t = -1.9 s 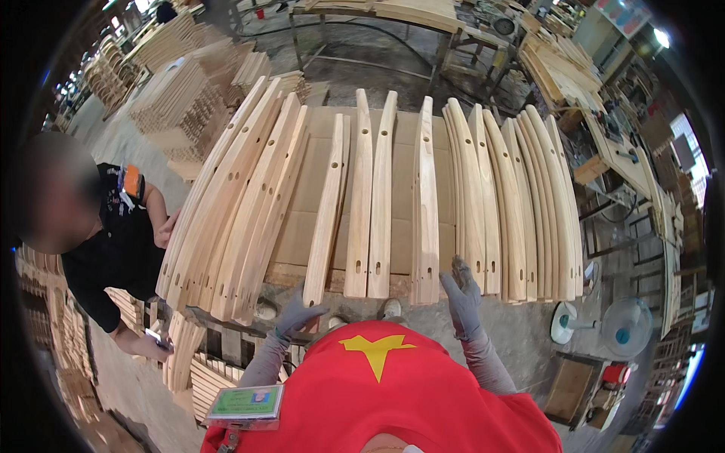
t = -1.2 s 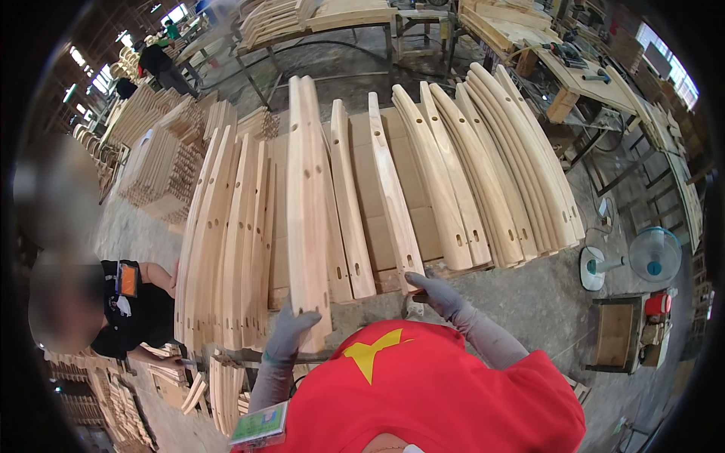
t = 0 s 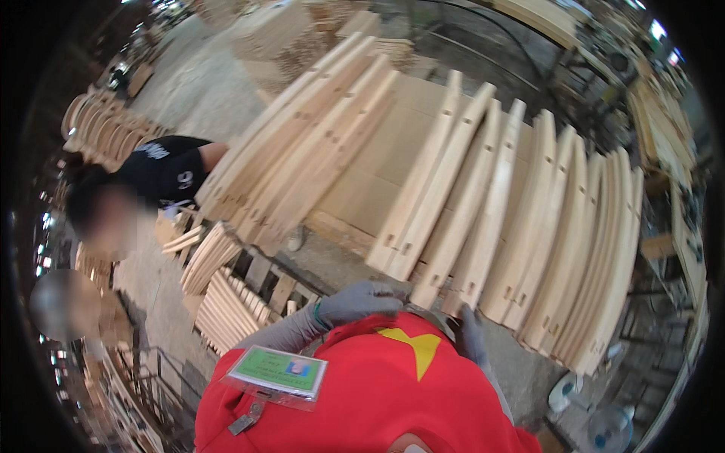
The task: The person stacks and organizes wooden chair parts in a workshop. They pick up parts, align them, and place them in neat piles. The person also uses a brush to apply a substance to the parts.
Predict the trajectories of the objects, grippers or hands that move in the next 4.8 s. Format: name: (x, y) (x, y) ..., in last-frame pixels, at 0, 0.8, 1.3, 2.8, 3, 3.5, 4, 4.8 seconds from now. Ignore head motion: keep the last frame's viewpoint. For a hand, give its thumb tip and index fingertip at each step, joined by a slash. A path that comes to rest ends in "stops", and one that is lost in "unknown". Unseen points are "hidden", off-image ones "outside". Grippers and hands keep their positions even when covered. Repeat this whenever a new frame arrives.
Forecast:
curved wooden chair slat: (278, 130) (285, 124) (295, 122) (289, 133) (289, 133) hidden hidden hidden
left hand: (395, 306)/(401, 300) (279, 139)/(272, 119) (302, 143)/(293, 136) (310, 163)/(303, 140) (351, 253)/(355, 219) (367, 315)/(374, 314) (410, 383)/(407, 377) (546, 395)/(556, 382)
right hand: (467, 305)/(460, 300) (459, 355)/(462, 347) (457, 351)/(461, 340) (464, 336)/(468, 326) (455, 333)/(460, 325) (399, 385)/(407, 383) (413, 432)/(418, 426) outside

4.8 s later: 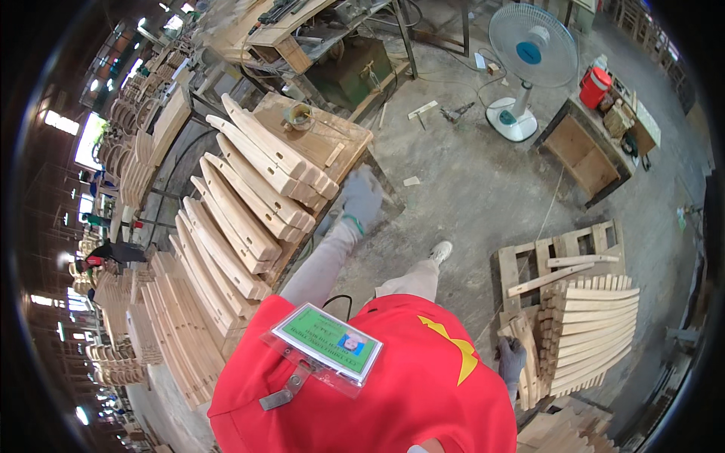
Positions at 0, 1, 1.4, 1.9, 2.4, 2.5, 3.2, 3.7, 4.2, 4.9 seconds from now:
small wooden stick: (334, 155) (517, 221) hidden hidden hidden hidden hidden (587, 274) (597, 261) (611, 299)
left hand: (379, 187)/(368, 174) (500, 219)/(497, 222) (553, 280)/(542, 284) (522, 201)/(519, 203) (550, 178)/(542, 180) (549, 178)/(541, 179) (536, 204)/(527, 209) (568, 263)/(570, 265) (586, 260)/(582, 263) (605, 298)/(605, 300)
right hand: (500, 339)/(499, 342) (518, 275)/(530, 266) (561, 302)/(565, 294) (505, 272)/(499, 278) (514, 244)/(514, 252) (515, 242)/(515, 250) (551, 285)/(545, 285) (583, 271)/(581, 277) (569, 287)/(579, 289) (564, 302)/(576, 305)

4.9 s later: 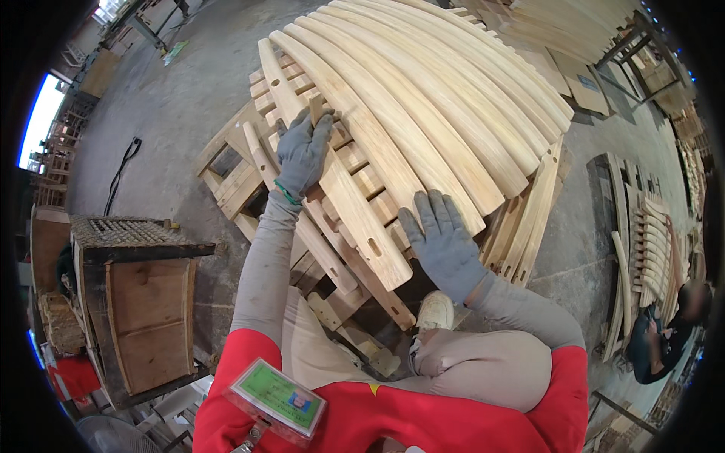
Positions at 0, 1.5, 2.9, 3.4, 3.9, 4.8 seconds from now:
small wooden stick: (316, 110) hidden (374, 82) (371, 79) (362, 80) (357, 84)
curved wooden chair slat: (331, 176) (302, 153) stops
curved wooden chair slat: (365, 127) (343, 158) (334, 142) stops
curved wooden chair slat: (397, 117) (368, 146) (367, 141) (372, 139) (369, 140) (371, 131)
curved wooden chair slat: (421, 104) (398, 127) (395, 121) stops
curved wooden chair slat: (457, 77) (457, 77) (453, 85) (441, 101) stops
curved wooden chair slat: (468, 66) (468, 66) (468, 66) (470, 72) (461, 90) (461, 90)
curved wooden chair slat: (478, 58) (478, 58) (478, 58) (478, 58) (487, 68) (477, 81)
left hand: (323, 123)/(326, 118) (367, 126)/(374, 106) (378, 97)/(374, 87) (374, 90)/(372, 83) (370, 91)/(370, 86) (366, 96)/(368, 91)
right hand: (418, 247)/(403, 212) (477, 210)/(477, 187) (506, 171)/(509, 144) (523, 150)/(521, 123) (536, 143)/(537, 123) (531, 131)/(532, 106)

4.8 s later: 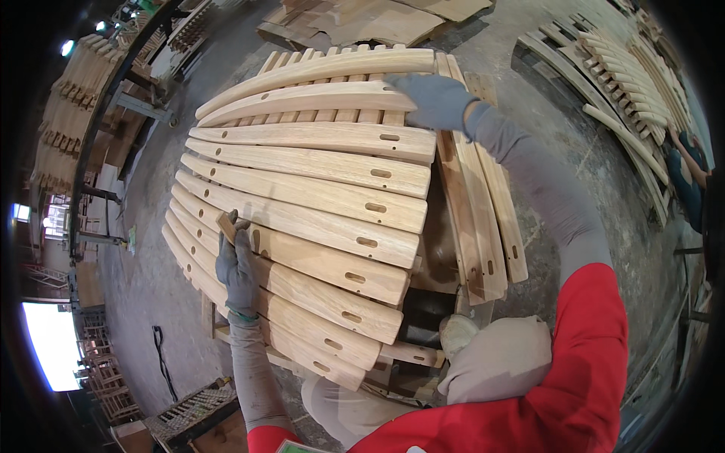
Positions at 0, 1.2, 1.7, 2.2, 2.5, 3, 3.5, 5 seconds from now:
small wooden stick: (227, 228) (219, 233) (221, 229) (238, 220) (330, 194) (387, 158) (374, 153) (405, 68)
curved wooden chair slat: (308, 68) (322, 63) (320, 81) (283, 97) (303, 93) stops
left hand: (239, 233)/(242, 222) (231, 238)/(240, 228) (232, 234)/(242, 224) (250, 240)/(275, 236) (319, 220)/(362, 228) (356, 185)/(378, 180) (348, 174)/(375, 171) (314, 157)/(305, 145)
right hand: (410, 111)/(394, 83) (412, 52)/(415, 74) (404, 61)/(414, 72) (372, 110)/(364, 100) (308, 224)/(307, 228) (373, 149)/(364, 158) (371, 154)/(360, 153) (399, 67)/(399, 61)

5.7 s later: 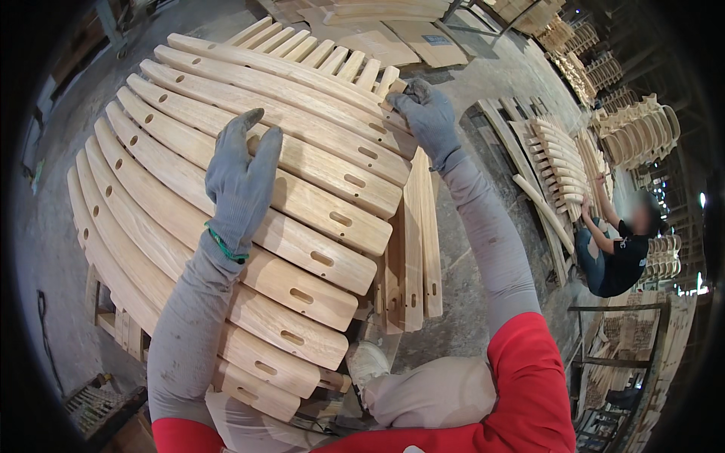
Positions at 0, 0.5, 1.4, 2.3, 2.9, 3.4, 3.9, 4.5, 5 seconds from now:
small wooden stick: (393, 95) (399, 99) (392, 117) (375, 129) (394, 137) (361, 164) (373, 168) (356, 193) (364, 193)
left hand: (271, 133)/(251, 114) (274, 132)/(256, 115) (245, 134)/(232, 111) (228, 172)/(202, 140) (234, 174)/(205, 141) (227, 174)/(199, 142) (234, 172)/(206, 140) (234, 170)/(205, 138) (235, 163)/(210, 135)
right hand: (393, 97)/(393, 95) (397, 99)/(399, 94) (380, 115)/(391, 111) (373, 135)/(378, 128) (388, 143)/(386, 137) (361, 169)/(376, 171) (370, 169)/(378, 165) (355, 203)/(361, 201) (361, 200)/(373, 202)

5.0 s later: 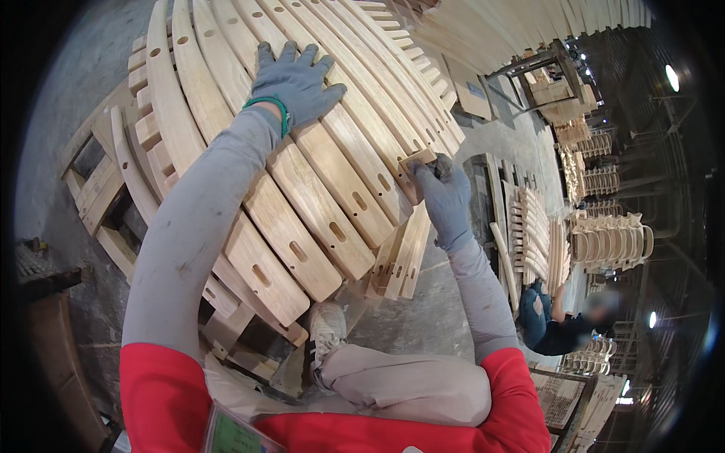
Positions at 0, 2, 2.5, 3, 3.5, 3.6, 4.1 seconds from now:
small wooden stick: (417, 162) (393, 202) (374, 201) (364, 228) (358, 228) (356, 232) (325, 251)
right hand: (415, 165)/(417, 172) (414, 194)/(413, 180) (381, 198)/(384, 187) (385, 222)/(386, 207) (362, 232)/(369, 221) (359, 234)/(368, 221) (333, 251)/(341, 242)

